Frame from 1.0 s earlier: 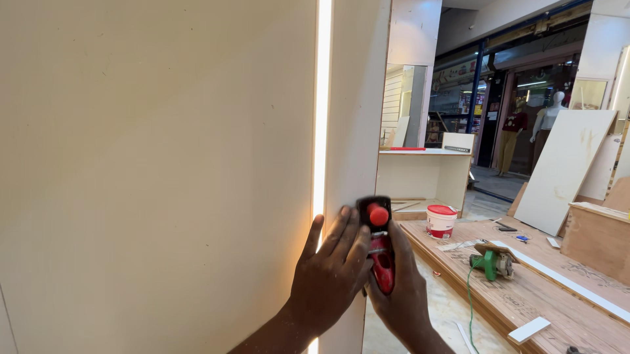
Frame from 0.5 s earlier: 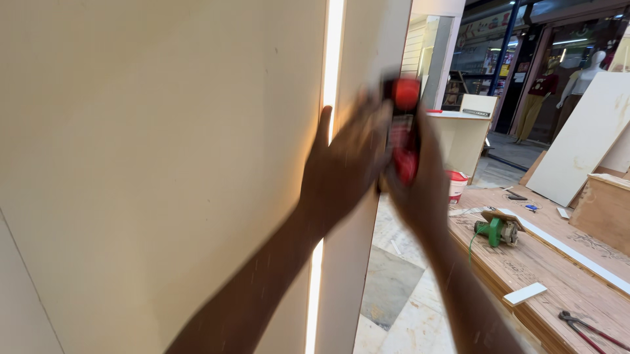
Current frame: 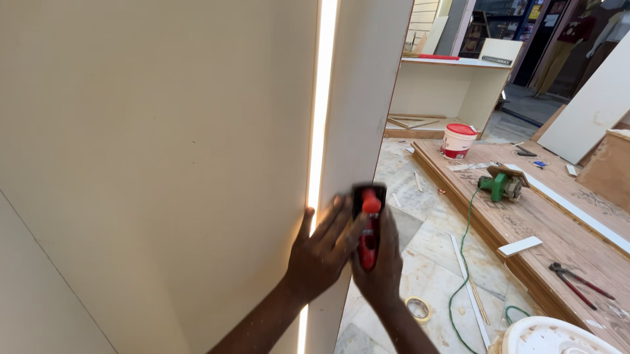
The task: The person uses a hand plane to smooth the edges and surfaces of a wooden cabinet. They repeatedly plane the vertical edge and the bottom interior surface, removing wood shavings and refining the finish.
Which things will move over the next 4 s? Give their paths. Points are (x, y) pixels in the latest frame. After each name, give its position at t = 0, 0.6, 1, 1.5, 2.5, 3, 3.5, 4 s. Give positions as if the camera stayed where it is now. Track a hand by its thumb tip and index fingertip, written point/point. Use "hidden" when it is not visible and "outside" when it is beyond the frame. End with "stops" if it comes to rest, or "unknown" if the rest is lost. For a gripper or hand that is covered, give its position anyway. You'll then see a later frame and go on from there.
red and black hand plane: (368, 226) (419, 340) outside outside outside outside (386, 233) (370, 213)
left hand: (352, 235)/(362, 206) outside/(379, 335) outside outside outside outside (376, 286)/(361, 240) (370, 246)/(359, 199)
right hand: (354, 241)/(388, 209) (450, 350)/(415, 321) outside outside outside outside (360, 235)/(407, 220) (363, 197)/(388, 188)

